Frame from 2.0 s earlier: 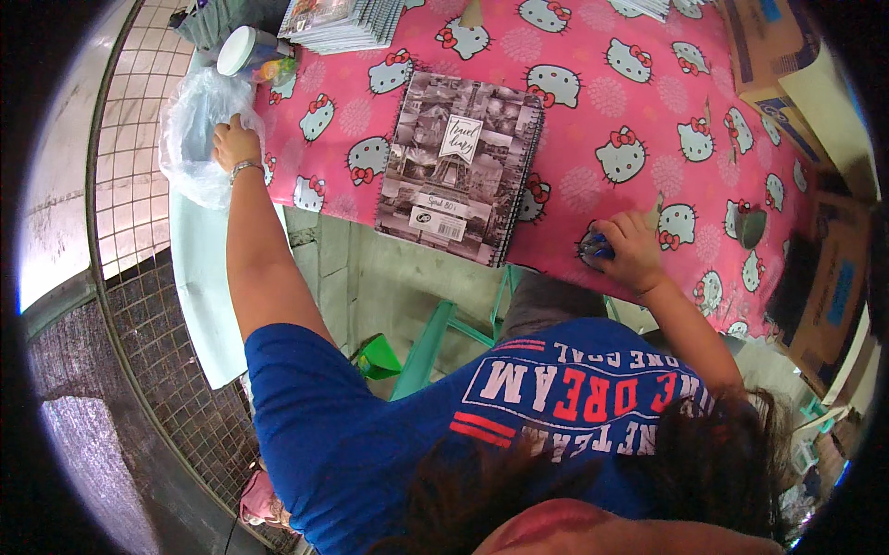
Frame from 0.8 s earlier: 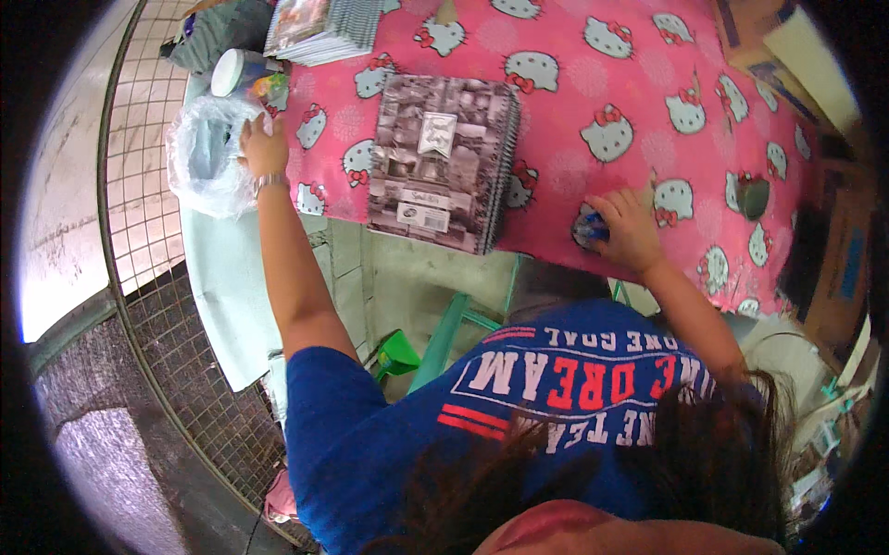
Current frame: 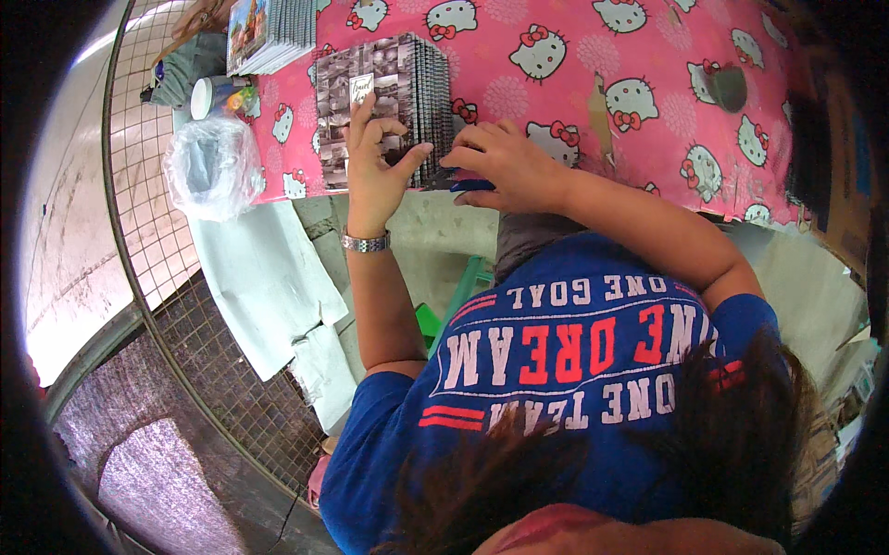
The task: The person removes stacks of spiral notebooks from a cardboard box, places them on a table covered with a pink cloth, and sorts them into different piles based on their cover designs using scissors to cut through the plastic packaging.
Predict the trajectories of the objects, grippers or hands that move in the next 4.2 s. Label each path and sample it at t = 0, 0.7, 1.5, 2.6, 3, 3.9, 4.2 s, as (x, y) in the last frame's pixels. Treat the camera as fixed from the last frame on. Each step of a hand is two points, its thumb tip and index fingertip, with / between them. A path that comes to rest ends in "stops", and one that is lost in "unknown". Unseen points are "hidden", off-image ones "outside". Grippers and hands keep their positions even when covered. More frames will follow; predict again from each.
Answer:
right hand: (469, 202)/(450, 165) (460, 202)/(454, 173) (460, 185)/(460, 159) (467, 189)/(462, 161) (468, 189)/(463, 166) (469, 187)/(470, 163) (470, 180)/(468, 153)

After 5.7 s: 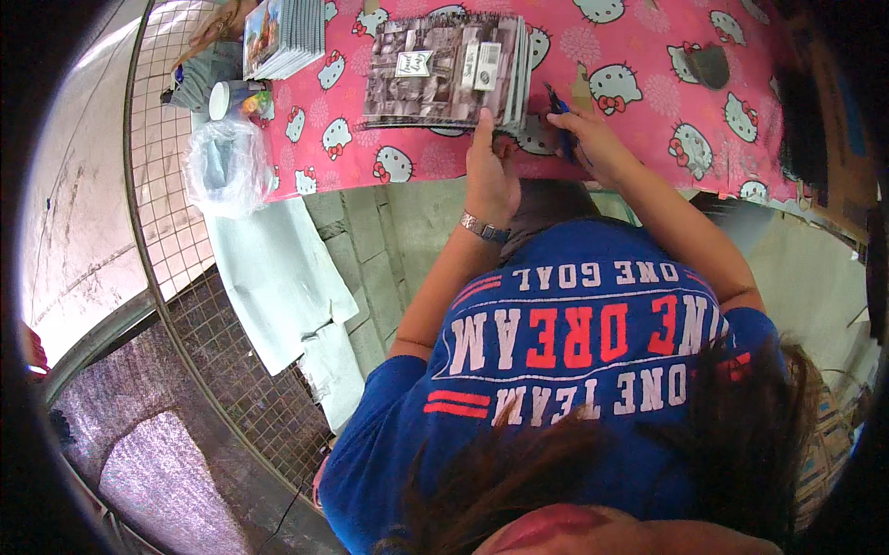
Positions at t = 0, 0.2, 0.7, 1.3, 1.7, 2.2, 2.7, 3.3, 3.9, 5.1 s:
blue-handled cutting pliers: (561, 122) (565, 144) (561, 116) (482, 102) (495, 126) (483, 129) (486, 128) (494, 126) (508, 119) hidden
left hand: (479, 115)/(497, 109) (370, 116)/(392, 96) (354, 140)/(395, 138) (420, 146)/(477, 138) (463, 141)/(460, 144) (463, 144)/(461, 145) (466, 148)/(463, 147) (468, 146)/(471, 141) (473, 146)/(471, 141) (484, 145)/(483, 142)
right hand: (552, 112)/(545, 121) (552, 128)/(538, 132) (555, 95)/(538, 95) (473, 114)/(463, 108) (515, 124)/(503, 107) (504, 124)/(504, 116) (516, 121)/(513, 115) (517, 119)/(516, 111) (528, 112)/(527, 104) (528, 124)/(530, 119)

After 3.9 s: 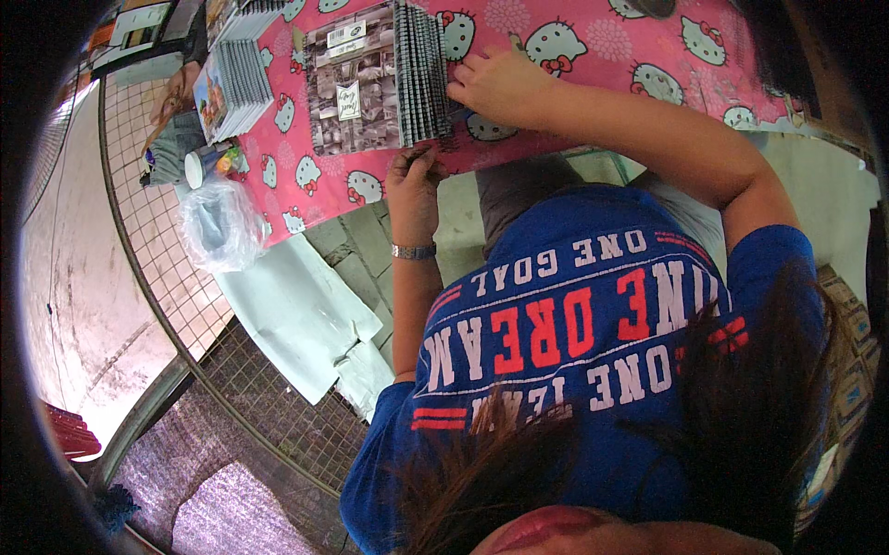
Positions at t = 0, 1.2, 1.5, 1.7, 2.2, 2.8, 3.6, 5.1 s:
blue-handled cutting pliers: (457, 114) hidden hidden hidden hidden (523, 109) (538, 110) (462, 122)
left hand: (431, 151)/(428, 146) (444, 145)/(443, 142) (451, 147)/(449, 144) (445, 150)/(444, 147) (454, 148)/(449, 148) (415, 179)/(419, 168) (241, 201)/(249, 197) (419, 112)/(399, 81)
right hand: (474, 101)/(471, 93) (481, 111)/(483, 105) (479, 116)/(480, 110) (484, 109)/(481, 103) (478, 106)/(482, 99) (541, 116)/(520, 93) (549, 119)/(530, 91) (464, 151)/(454, 129)

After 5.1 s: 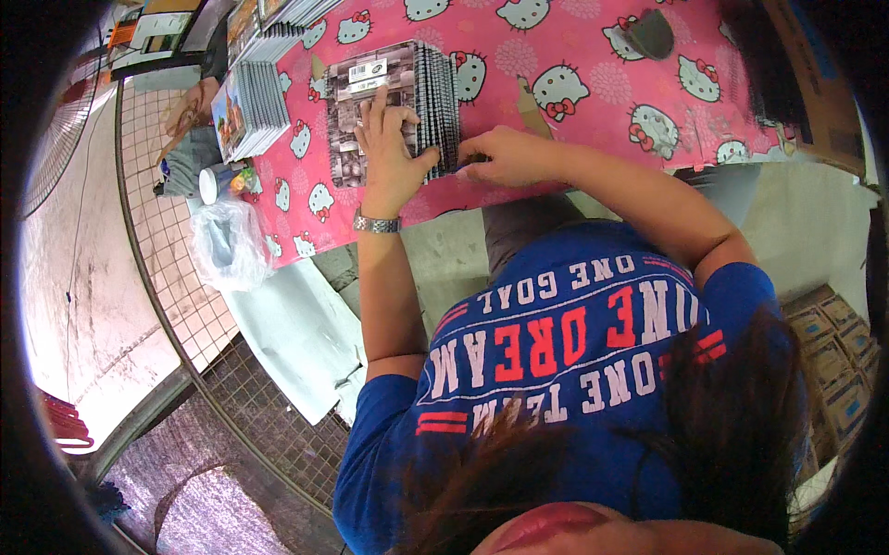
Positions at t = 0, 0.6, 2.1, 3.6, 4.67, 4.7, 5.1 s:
blue-handled cutting pliers: (471, 161) (476, 164) (481, 155) (477, 161) (493, 169) (495, 170) (529, 120)
left hand: (431, 150)/(413, 120) (438, 153)/(415, 115) (447, 152)/(410, 85) (447, 152)/(413, 84) (442, 135)/(393, 80) (437, 130)/(384, 78) (349, 106)/(366, 108)
right hand: (472, 189)/(463, 167) (475, 177)/(470, 155) (482, 169)/(471, 144) (485, 175)/(483, 153) (472, 180)/(476, 163) (472, 178)/(474, 161) (447, 100)/(435, 113)

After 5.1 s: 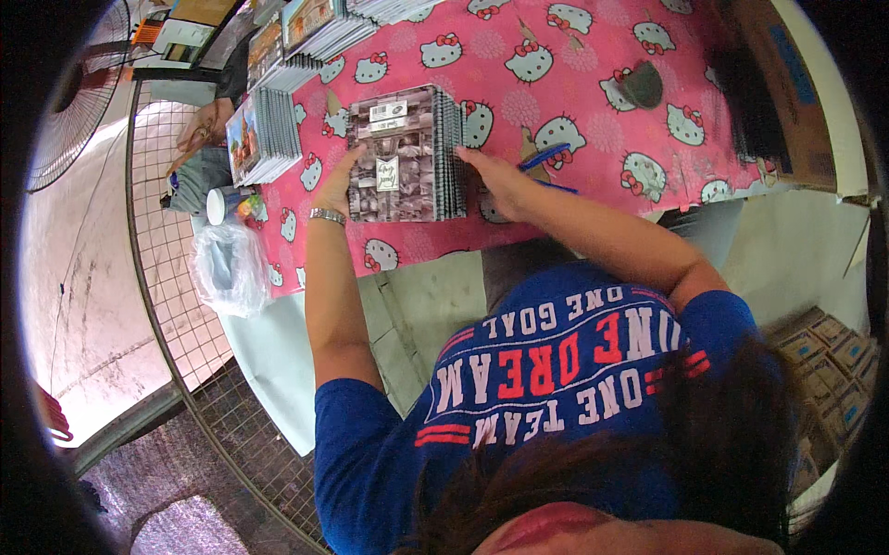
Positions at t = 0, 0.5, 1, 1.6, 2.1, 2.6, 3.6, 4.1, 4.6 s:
stack of spiral notebooks with grey travel diary back and waterfall front cover: (404, 155) (395, 162) (516, 251) (439, 224) (417, 248) (444, 254) (302, 103) stops
left hand: (364, 145)/(378, 148) (386, 170)/(405, 152) (438, 225)/(440, 206) (323, 275)/(381, 218) (364, 271)/(401, 244) (424, 277)/(443, 264) (291, 106)/(276, 101) (293, 131)/(311, 115) (358, 187)/(357, 179)
right hand: (457, 146)/(444, 158) (425, 154)/(437, 134) (551, 188)/(510, 176) (471, 174)/(463, 161) (448, 225)/(478, 177) (467, 209)/(471, 228) (311, 107)/(350, 78) (328, 82)/(341, 87) unknown

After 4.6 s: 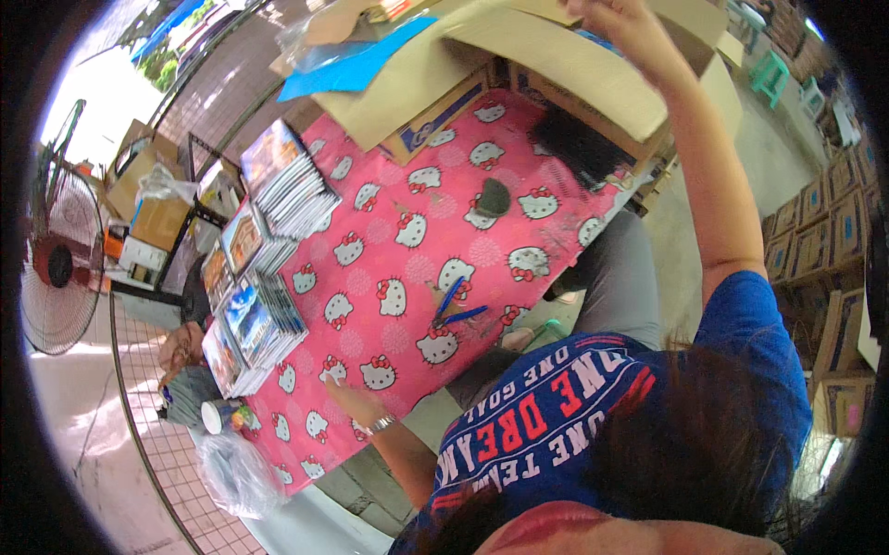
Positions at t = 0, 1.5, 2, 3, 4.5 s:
stack of notebooks with blue Cala Salada seaside cover: hidden (583, 65) (582, 48) (577, 66) (477, 323)
left hand: (329, 377)/(326, 374) (546, 34)/(517, 2) (543, 37)/(518, 8) (542, 69)/(548, 83) (454, 318)/(448, 312)
right hand: (572, 9)/outside (589, 57)/(587, 67) (581, 41)/(592, 46) (605, 37)/(613, 39) (599, 58)/(600, 51)

